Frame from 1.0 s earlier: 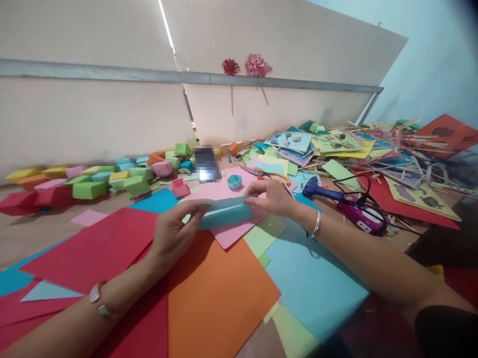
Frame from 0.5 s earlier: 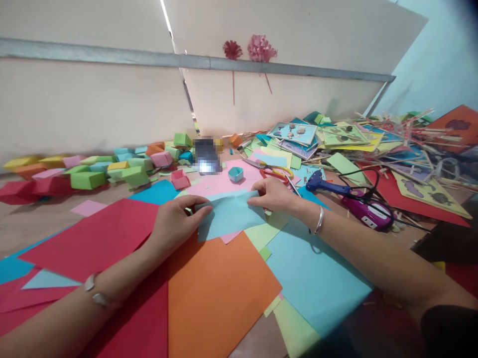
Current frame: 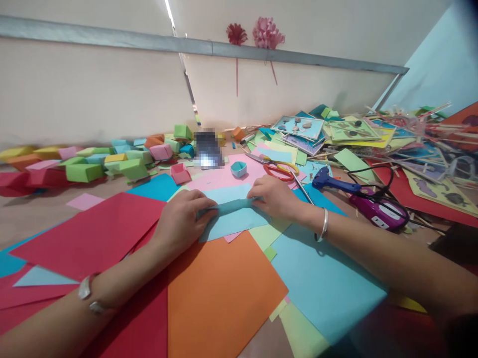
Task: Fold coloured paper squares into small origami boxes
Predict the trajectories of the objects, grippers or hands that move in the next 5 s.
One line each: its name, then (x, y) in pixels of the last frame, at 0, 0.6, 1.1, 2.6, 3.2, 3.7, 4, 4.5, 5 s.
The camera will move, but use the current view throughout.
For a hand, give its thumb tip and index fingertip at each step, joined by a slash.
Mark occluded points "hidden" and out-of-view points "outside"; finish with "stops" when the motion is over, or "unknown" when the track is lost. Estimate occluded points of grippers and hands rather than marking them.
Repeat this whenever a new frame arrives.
light blue folded paper: (233, 218) (235, 221) (235, 219) (239, 220) (240, 220) (239, 218) (232, 220) (227, 212) (235, 200)
left hand: (214, 207)/(216, 209) (219, 213)/(227, 212) (216, 215)/(227, 214) (212, 223)/(225, 220) (214, 219)/(229, 217) (214, 218)/(228, 216) (194, 222)/(201, 235) (187, 203)/(201, 206) (219, 202)/(213, 189)
right hand: (256, 200)/(251, 203) (250, 202)/(256, 209) (252, 200)/(254, 207) (255, 207)/(257, 214) (269, 205)/(270, 214) (257, 209)/(254, 211) (259, 209)/(256, 212) (262, 204)/(257, 208) (240, 228)/(240, 227)

